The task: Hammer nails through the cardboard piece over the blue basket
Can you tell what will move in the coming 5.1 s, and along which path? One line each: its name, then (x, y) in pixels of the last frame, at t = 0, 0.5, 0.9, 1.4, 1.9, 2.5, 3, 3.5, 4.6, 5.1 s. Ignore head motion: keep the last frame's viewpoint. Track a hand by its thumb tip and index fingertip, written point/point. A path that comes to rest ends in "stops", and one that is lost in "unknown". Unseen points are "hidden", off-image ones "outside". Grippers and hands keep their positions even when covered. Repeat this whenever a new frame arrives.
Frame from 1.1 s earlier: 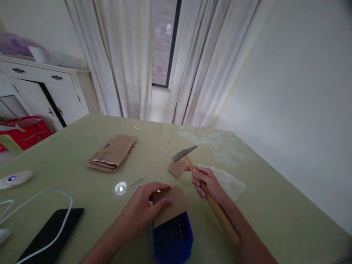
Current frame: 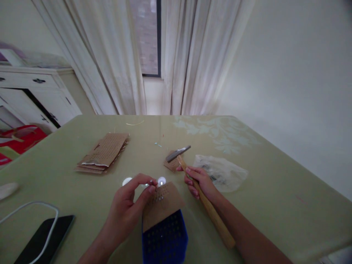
wooden-handled hammer: (198, 188) (198, 189) (198, 189) (198, 192) (193, 204) (188, 211) (186, 206) (182, 199) (196, 192) (189, 195)
small metal nail: (152, 184) (162, 188) (162, 189) (165, 190) (166, 191) hidden hidden hidden hidden hidden
left hand: (150, 183)/(154, 185) (160, 190)/(164, 192) (160, 191)/(164, 194) (162, 192)/(167, 194) (163, 192)/(169, 195) (156, 192)/(167, 186) (156, 192)/(165, 183) (155, 192)/(163, 180) (156, 220)/(163, 186) (153, 221)/(160, 188)
right hand: (185, 168)/(177, 169) (184, 169)/(177, 170) (185, 169)/(177, 170) (197, 198)/(194, 208) (192, 217)/(196, 235) (189, 222)/(189, 235) (187, 216)/(189, 232) (178, 203)/(189, 226) (180, 173)/(177, 172) (173, 196)/(171, 183)

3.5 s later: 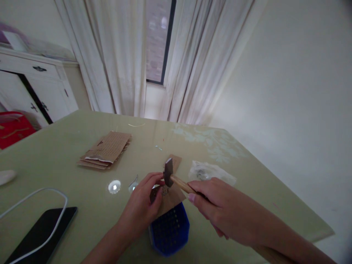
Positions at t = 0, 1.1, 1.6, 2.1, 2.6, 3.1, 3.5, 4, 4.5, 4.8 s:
wooden-handled hammer: (190, 191) (195, 191) (189, 193) (189, 197) (190, 195) (190, 192) (191, 192) (193, 193) (194, 193) (201, 192)
small metal nail: hidden (135, 179) (135, 179) (135, 179) (135, 179) (135, 179) (137, 173) (175, 187) (175, 188) (175, 190)
left hand: (160, 189)/(168, 178) (159, 214)/(167, 183) (156, 215)/(164, 185) (153, 246)/(162, 185) (151, 254)/(159, 179) (136, 174)/(133, 176) (138, 174)/(136, 176) (173, 189)/(173, 192) stops
right hand: (187, 193)/(195, 211) (182, 173)/(177, 173) (176, 193)/(172, 182) (176, 201)/(172, 187) (176, 201)/(175, 187) (176, 194)/(175, 184) (181, 179)/(176, 181) (181, 178)/(178, 182) (182, 177)/(180, 183) (192, 175)/(185, 180)

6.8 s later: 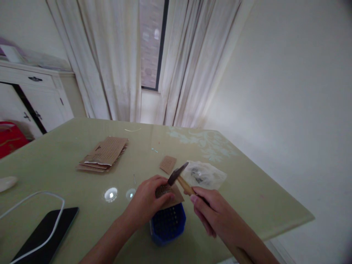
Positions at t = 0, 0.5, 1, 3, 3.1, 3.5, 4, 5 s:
smartphone: (46, 235) (54, 231) (60, 229) (63, 254) (62, 255) (56, 253) (58, 250) (62, 243)
right hand: (189, 195)/(191, 208) (194, 182)/(184, 180) (194, 185)/(185, 184) (192, 186)/(185, 186) (192, 185)/(185, 186) (191, 186)/(184, 187) stops

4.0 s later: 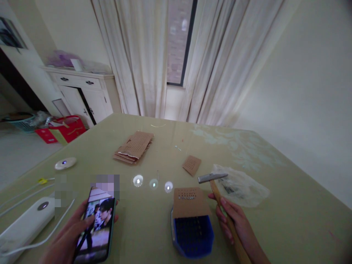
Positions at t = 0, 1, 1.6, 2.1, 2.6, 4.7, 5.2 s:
smartphone: (99, 222) (103, 217) (101, 216) (101, 215) (102, 214) hidden (105, 220)

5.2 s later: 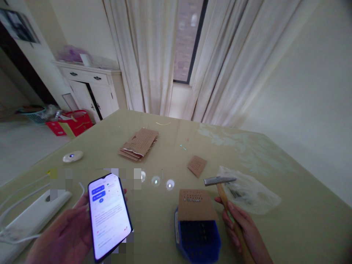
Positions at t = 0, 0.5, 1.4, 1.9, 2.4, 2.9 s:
smartphone: (109, 216) (110, 214) (111, 212) stops
left hand: (95, 209)/(102, 185) (106, 218)/(100, 185) (100, 212)/(106, 188) (108, 220)/(110, 183) (110, 221)/(107, 186) (108, 214)/(105, 187)

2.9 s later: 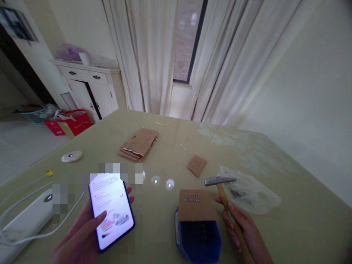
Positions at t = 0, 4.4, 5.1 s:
wooden-handled hammer: (230, 213) (237, 225) (237, 210)
smartphone: (111, 210) (113, 189) (109, 192)
small metal nail: (162, 174) (162, 174) (173, 166)
left hand: (108, 214)/(105, 187) (127, 192)/(121, 181) (171, 167)/(170, 167)
right hand: (228, 204)/(216, 201) (234, 208)/(216, 203) (225, 187)/(213, 188)

